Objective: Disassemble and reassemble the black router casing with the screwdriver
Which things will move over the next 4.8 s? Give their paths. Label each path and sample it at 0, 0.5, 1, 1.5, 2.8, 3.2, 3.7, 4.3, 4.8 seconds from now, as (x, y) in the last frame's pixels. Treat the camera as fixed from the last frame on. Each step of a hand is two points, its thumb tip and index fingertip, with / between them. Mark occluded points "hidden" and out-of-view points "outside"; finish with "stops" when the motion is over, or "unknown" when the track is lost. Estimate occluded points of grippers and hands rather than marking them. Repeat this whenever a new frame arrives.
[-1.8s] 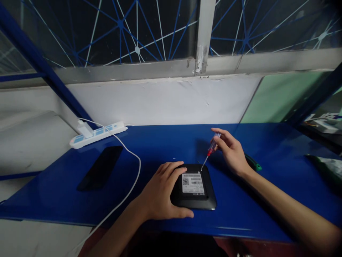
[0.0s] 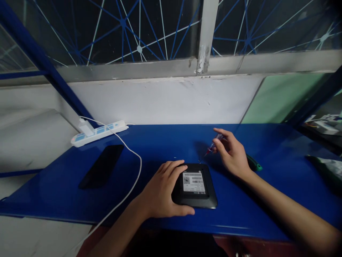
black router with white label: (193, 186) (193, 183) (191, 179) (191, 179) (193, 188) (191, 180) stops
screwdriver with clear and red handle: (210, 149) (214, 148) (210, 162) (209, 161) (186, 147) (198, 153) (192, 161) (192, 162) (210, 149)
left hand: (192, 216)/(189, 169) (192, 209)/(188, 167) (193, 204)/(185, 163) (192, 204)/(185, 164) (195, 221)/(185, 171) (193, 206)/(184, 162) (191, 202)/(184, 161) stops
right hand: (214, 141)/(213, 130) (221, 136)/(223, 125) (210, 144)/(206, 138) (211, 144)/(208, 138) (194, 141)/(197, 134) (207, 141)/(207, 135) (202, 146)/(201, 139) (200, 148)/(200, 140) (214, 136)/(214, 125)

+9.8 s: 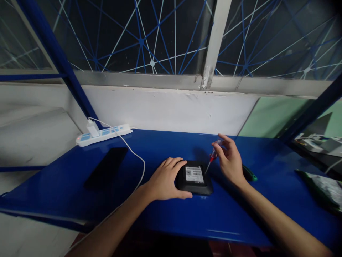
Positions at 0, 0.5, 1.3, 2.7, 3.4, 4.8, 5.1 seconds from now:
left hand: (192, 200)/(188, 163) (193, 192)/(188, 158) stops
right hand: (215, 145)/(217, 136) (212, 149)/(212, 139) (217, 147)/(212, 143) (212, 148)/(212, 142) (214, 148)/(211, 143) (213, 148)/(212, 140) (213, 149)/(212, 137)

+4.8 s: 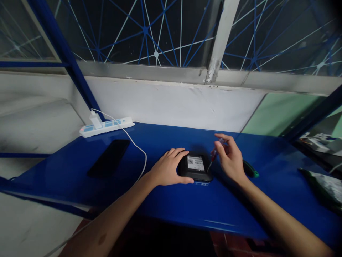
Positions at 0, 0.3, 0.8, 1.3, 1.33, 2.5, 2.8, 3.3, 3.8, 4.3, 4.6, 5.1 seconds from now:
screwdriver with clear and red handle: (213, 157) (212, 157) (197, 157) (197, 158) (197, 158) (197, 157) (197, 157) (197, 158) (197, 157) (198, 157) (198, 158) (217, 145)
right hand: (216, 142)/(215, 135) (215, 143)/(215, 131) (203, 151)/(205, 139) (205, 148)/(204, 138) (205, 148)/(204, 138) (207, 147)/(206, 138) (209, 147)/(206, 135) (206, 147)/(205, 139) (209, 147)/(208, 133) (209, 147)/(207, 133) (205, 149)/(205, 137) (220, 138)/(226, 129)

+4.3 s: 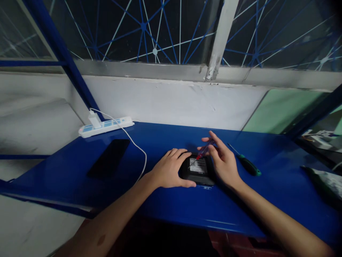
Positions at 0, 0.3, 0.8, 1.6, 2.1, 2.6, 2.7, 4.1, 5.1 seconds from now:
screwdriver with clear and red handle: (199, 156) (200, 157) (219, 144) (216, 144) stops
right hand: (210, 145)/(208, 131) (206, 147)/(206, 135) (221, 136)/(227, 127) (222, 135)/(223, 127) stops

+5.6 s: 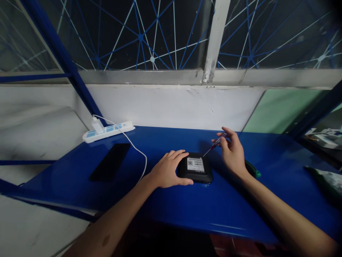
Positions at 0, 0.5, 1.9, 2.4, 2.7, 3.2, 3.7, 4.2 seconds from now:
screwdriver with clear and red handle: (213, 146) (215, 149) (212, 155) stops
right hand: (221, 138)/(221, 128) (217, 141)/(222, 127) (218, 140)/(215, 135) (214, 141)/(213, 137) (220, 140)/(214, 134) (221, 140)/(215, 136) (214, 141)/(213, 137) (217, 140)/(214, 136)

